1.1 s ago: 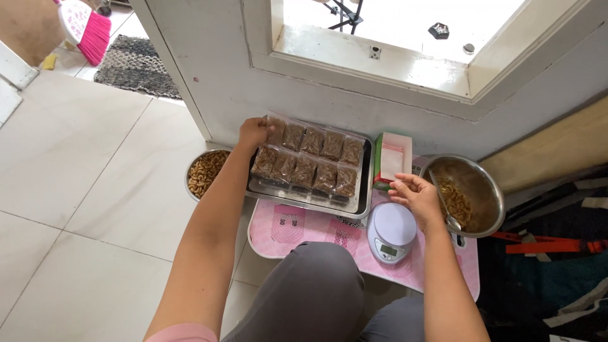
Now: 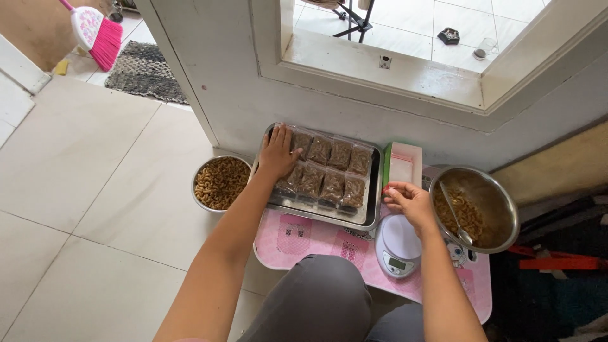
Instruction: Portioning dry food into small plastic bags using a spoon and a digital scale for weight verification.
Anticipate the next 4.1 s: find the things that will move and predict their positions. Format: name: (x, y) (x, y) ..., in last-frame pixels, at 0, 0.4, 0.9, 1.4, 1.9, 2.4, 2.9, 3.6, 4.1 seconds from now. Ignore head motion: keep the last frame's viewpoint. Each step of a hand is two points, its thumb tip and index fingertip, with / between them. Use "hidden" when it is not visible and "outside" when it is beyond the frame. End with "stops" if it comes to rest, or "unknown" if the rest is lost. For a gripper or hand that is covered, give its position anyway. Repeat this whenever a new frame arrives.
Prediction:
small empty clear plastic bag: hidden hidden hidden hidden (480, 189) (488, 199) (488, 191) (485, 193) (479, 205)
left hand: (303, 148)/(289, 130) (339, 139)/(333, 126) (389, 164)/(395, 157) (405, 157)/(403, 154) (468, 191)/(465, 188) (484, 201)/(482, 200) (485, 194)/(479, 196) (481, 205)/(475, 205) (469, 211)/(496, 198)
right hand: (391, 190)/(390, 184) (422, 185)/(421, 179) (452, 199)/(450, 193) (459, 214)/(457, 207) (476, 201)/(475, 197) (487, 201)/(482, 202) (492, 194)/(486, 190) (487, 200)/(488, 195) (482, 204)/(484, 205)

